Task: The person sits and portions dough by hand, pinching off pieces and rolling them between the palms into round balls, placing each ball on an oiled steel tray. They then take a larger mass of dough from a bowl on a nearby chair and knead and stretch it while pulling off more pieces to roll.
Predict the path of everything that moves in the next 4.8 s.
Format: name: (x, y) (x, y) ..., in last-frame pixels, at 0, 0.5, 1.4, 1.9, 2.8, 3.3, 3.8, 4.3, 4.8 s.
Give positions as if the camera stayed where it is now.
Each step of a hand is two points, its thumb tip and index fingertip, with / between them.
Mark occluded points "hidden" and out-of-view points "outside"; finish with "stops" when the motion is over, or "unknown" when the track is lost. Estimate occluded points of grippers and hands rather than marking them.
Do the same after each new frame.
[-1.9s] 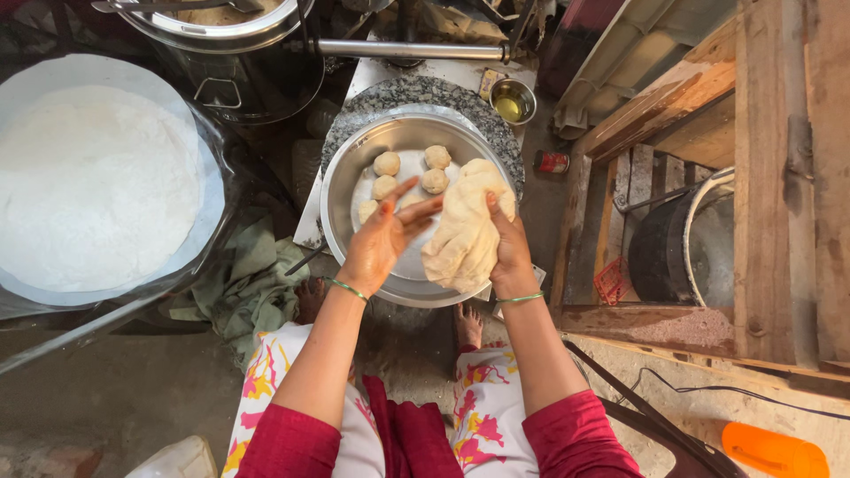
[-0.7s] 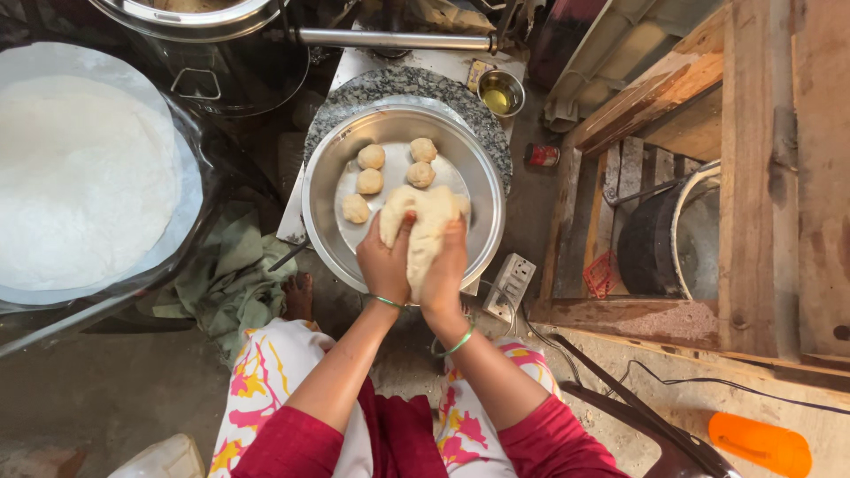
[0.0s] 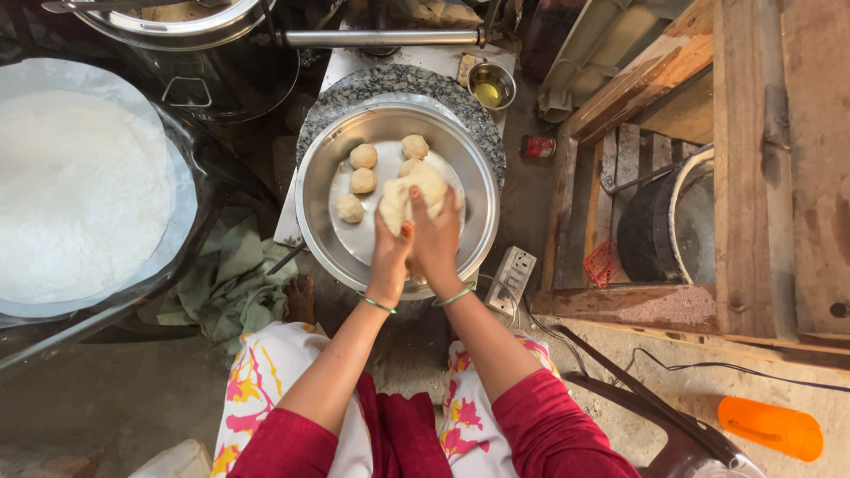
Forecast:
large dough mass: (413, 199) (363, 223) (376, 214) (383, 229) (333, 218) (334, 221) (322, 220) stops
left hand: (404, 223)/(394, 193) (300, 208)/(326, 185) (371, 209)/(359, 179) (385, 245)/(379, 196) (325, 232)/(331, 187) (315, 218)/(338, 188) (288, 209)/(312, 179) (298, 210)/(318, 180) (276, 196)/(303, 178)
right hand: (416, 189)/(428, 180) (478, 178)/(416, 179) (443, 196)/(411, 197) (420, 206)/(394, 215) (401, 259)/(397, 191) (370, 305)/(371, 197) (392, 259)/(375, 217) (373, 293)/(368, 247) (395, 284)/(393, 283)

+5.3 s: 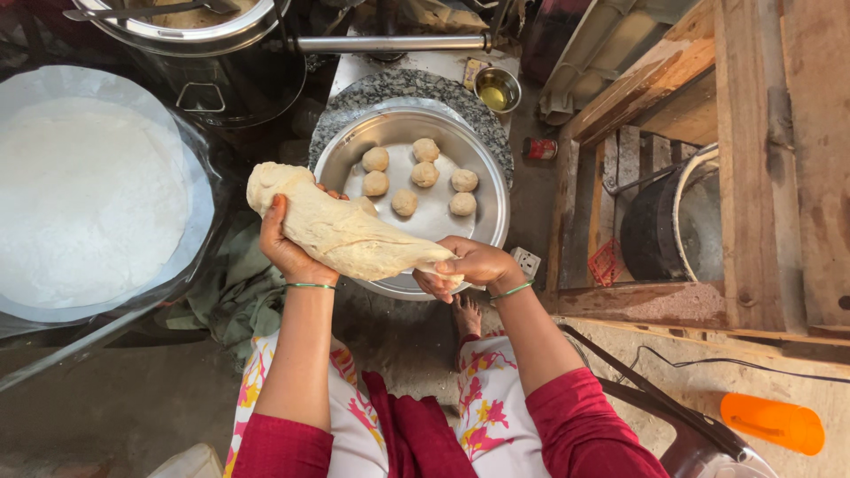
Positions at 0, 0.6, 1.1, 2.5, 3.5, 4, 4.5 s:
large dough mass: (339, 226) (333, 218) (327, 218) (307, 215) (330, 216) stops
small dough ball: hidden (423, 247) (430, 236) (479, 212) (474, 201) (479, 208) hidden
left hand: (274, 200)/(305, 178) (299, 205)/(315, 181) (281, 204)/(300, 182) (271, 202)/(286, 180) (307, 203)/(319, 183) stops
right hand: (441, 267)/(436, 283) (414, 222)/(406, 226) (418, 222)/(411, 219) (486, 192)/(481, 192) (489, 175)/(481, 184) (477, 189)/(484, 188) (430, 225)/(430, 212)

